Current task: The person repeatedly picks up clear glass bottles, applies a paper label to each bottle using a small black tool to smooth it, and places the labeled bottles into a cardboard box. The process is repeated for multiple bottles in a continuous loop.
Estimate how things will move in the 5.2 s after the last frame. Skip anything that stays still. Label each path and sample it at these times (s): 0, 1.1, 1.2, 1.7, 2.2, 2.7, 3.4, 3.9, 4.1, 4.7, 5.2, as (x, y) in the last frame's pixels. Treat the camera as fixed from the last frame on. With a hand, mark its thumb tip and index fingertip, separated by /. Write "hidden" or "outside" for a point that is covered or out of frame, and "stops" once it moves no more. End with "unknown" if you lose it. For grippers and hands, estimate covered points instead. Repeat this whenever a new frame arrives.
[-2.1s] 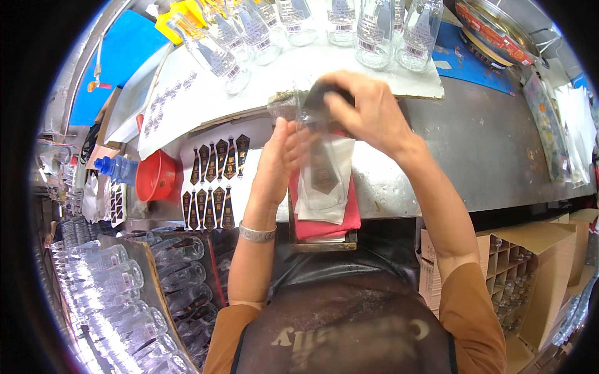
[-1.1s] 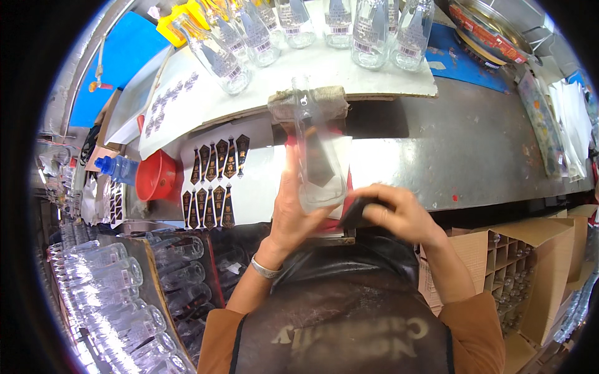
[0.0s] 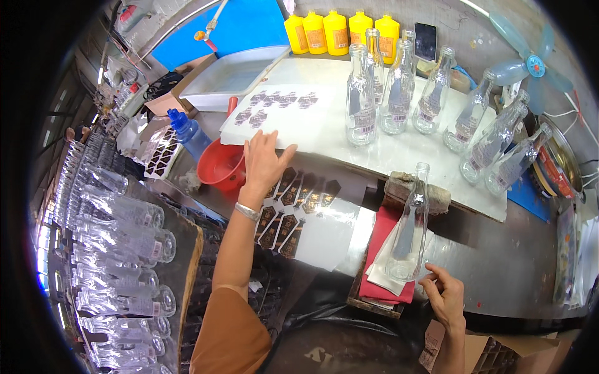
black squeegee card: hidden hidden hidden hidden hidden hidden (423, 294) (415, 291) (414, 290) (426, 251) (429, 223)
barcode text decal: (258, 119) (258, 119) (259, 120) (261, 123) (266, 141) (432, 226) (426, 254) (419, 251) (418, 250) (418, 253) (418, 256)
left hand: (289, 141)/(268, 127) (227, 108)/(227, 113) (266, 119)/(251, 112) (278, 138)/(261, 127) (262, 145)/(262, 143) (397, 260)/(414, 227) (391, 244)/(407, 217) (398, 248)/(410, 222) (399, 249)/(410, 222) unknown
right hand: (424, 283)/(427, 267) (425, 278)/(430, 262) (423, 278)/(428, 262) (419, 287)/(426, 269) (400, 283)/(421, 257) (398, 278)/(415, 254) (427, 252)/(424, 241) (410, 252)/(415, 233) (409, 251)/(414, 232) (432, 251)/(433, 234) (433, 222)/(433, 203)

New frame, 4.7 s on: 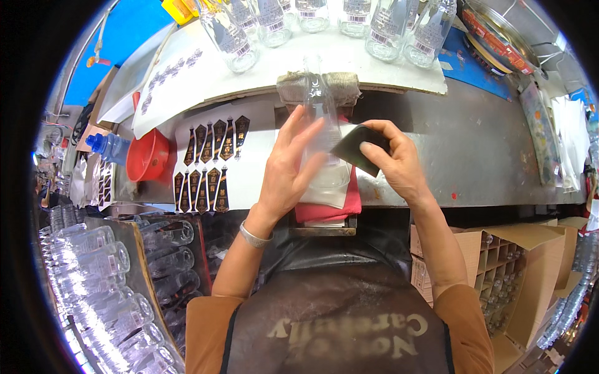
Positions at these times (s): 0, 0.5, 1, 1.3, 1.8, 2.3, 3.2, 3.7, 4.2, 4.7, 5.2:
clear glass bottle: (322, 134) (322, 136) (326, 136) (329, 137) (319, 131) (323, 131) (340, 149) (337, 19) stops
black squeegee card: (358, 148) (341, 113) (310, 94) (315, 125) (331, 162) (329, 75) (381, 150) (340, 9) hidden hidden hidden
barcode text decal: (325, 146) (326, 148) (336, 145) (337, 151) (332, 151) (328, 150) hidden hidden hidden hidden hidden
right hand: (363, 145)/(360, 127) (345, 111)/(337, 90) (321, 98)/(324, 92) (324, 124)/(319, 112) (348, 176)/(342, 162) (328, 93)/(337, 91) (336, 101)/(340, 70) outside (375, 4)/outside (464, 261)/(466, 260) (479, 243)/(487, 240)

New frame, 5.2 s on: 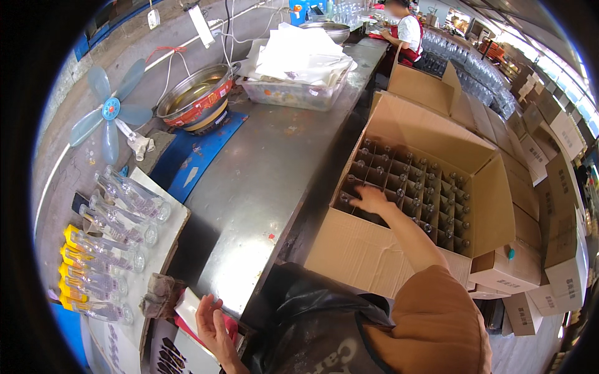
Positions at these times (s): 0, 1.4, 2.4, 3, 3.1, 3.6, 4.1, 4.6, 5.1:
clear glass bottle: (345, 198) (181, 308) (181, 316) (183, 315) (183, 314) (183, 314) (183, 314) (181, 315) (186, 313)
black squeegee card: hidden (198, 286) (238, 330) (249, 317) (253, 309) (260, 302) (258, 304) (230, 303) (206, 305)
black tie-shaped decal: outside outside outside outside outside outside (156, 313) (185, 322) (191, 320)
left hand: (215, 310)/(206, 297) (207, 329)/(180, 304) (226, 332)/(181, 325) (223, 351)/(193, 351) outside outside (176, 326)/(169, 320) (213, 334)/(202, 331) (190, 321)/(166, 310)
right hand: (351, 203)/(355, 190) (146, 267)/(147, 269) (211, 321)/(192, 305) (223, 312)/(213, 304) (225, 303)/(217, 297) (233, 296)/(228, 291) (225, 298)/(222, 293) (195, 297)/(195, 295) (166, 305)/(177, 299)

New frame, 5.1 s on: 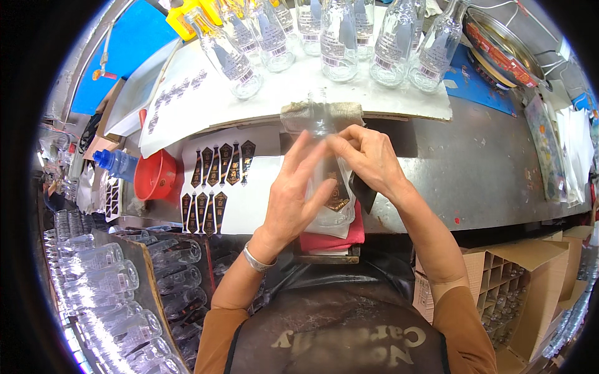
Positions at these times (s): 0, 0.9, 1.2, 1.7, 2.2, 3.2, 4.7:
black squeegee card: (363, 193) (380, 231) (375, 240) (370, 241) (371, 241) (376, 186) (370, 179)
black tie-shaped decal: (334, 185) (332, 173) (331, 170) (330, 168) (328, 171) (332, 184) (330, 182)
left hand: (331, 183)/(323, 144) (333, 203)/(311, 151) (325, 195)/(308, 154) (323, 193)/(309, 155) (322, 195)/(307, 156) (328, 176)/(322, 141) (315, 119)/(326, 141)
right hand: (329, 139)/(336, 144) (346, 189)/(344, 169) (341, 195)/(344, 173) (338, 196)/(344, 175) (344, 190)/(341, 174) (384, 177)/(380, 162) (347, 125)/(342, 144)

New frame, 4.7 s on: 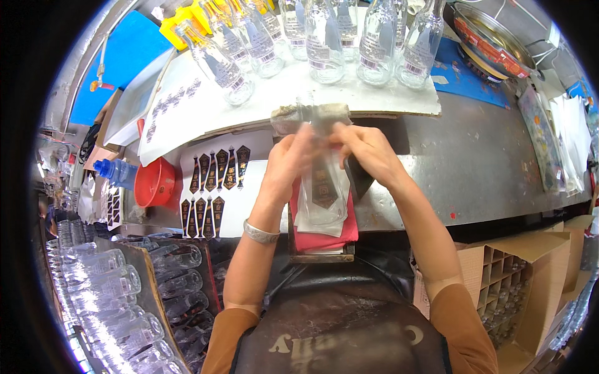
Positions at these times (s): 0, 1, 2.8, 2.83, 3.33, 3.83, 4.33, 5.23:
clear glass bottle: (320, 173) (323, 166) (316, 166) (316, 167) (321, 167) (321, 166) (321, 169) (329, 163)
black squeegee card: (361, 178) (345, 125) (329, 160) (335, 142) (323, 124) (313, 161) (333, 248) hidden
black tie-shaped decal: (322, 182) (327, 179) (311, 176) (310, 176) (321, 178) (324, 181) (325, 179) (324, 172)
left hand: (305, 122)/(316, 142) (281, 147)/(301, 144) (323, 225)/(286, 172) (322, 225)/(287, 172) (324, 225)/(290, 174) (325, 225)/(290, 174) (329, 219)/(297, 172) (208, 96)/(190, 89)
right hand: (335, 125)/(332, 145) (350, 119)/(344, 102) (338, 167)/(333, 153) (341, 164)/(336, 150) (329, 128)/(327, 111) (321, 160)/(315, 153) (343, 237)/(331, 227) (367, 202)/(369, 187)

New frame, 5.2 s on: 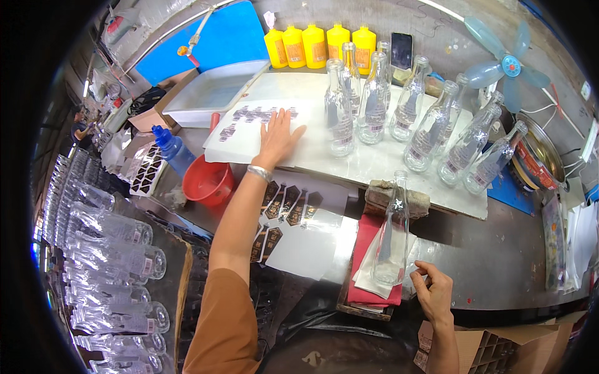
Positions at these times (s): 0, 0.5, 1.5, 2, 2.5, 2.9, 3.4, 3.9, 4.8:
black squeegee card: hidden hidden hidden hidden hidden (403, 286) (400, 292) (424, 257) hidden
barcode text decal: (290, 114) (287, 153) (297, 177) (397, 212) (401, 246) (399, 249) (398, 251) stops
left hand: (303, 130)/(286, 114) (287, 169)/(285, 150) (290, 178)/(287, 156) (382, 240)/(390, 209) (383, 251)/(395, 225) (386, 246)/(395, 220) (385, 253)/(393, 227) (386, 253)/(394, 227) (377, 278)/(360, 229)
right hand: (413, 275)/(418, 263) (393, 291)/(409, 260) (388, 284)/(406, 254) (385, 283)/(403, 253) (388, 283)/(405, 253) (400, 246)/(400, 233) (394, 253)/(398, 235) (437, 241)/(428, 239) (384, 290)/(383, 284)

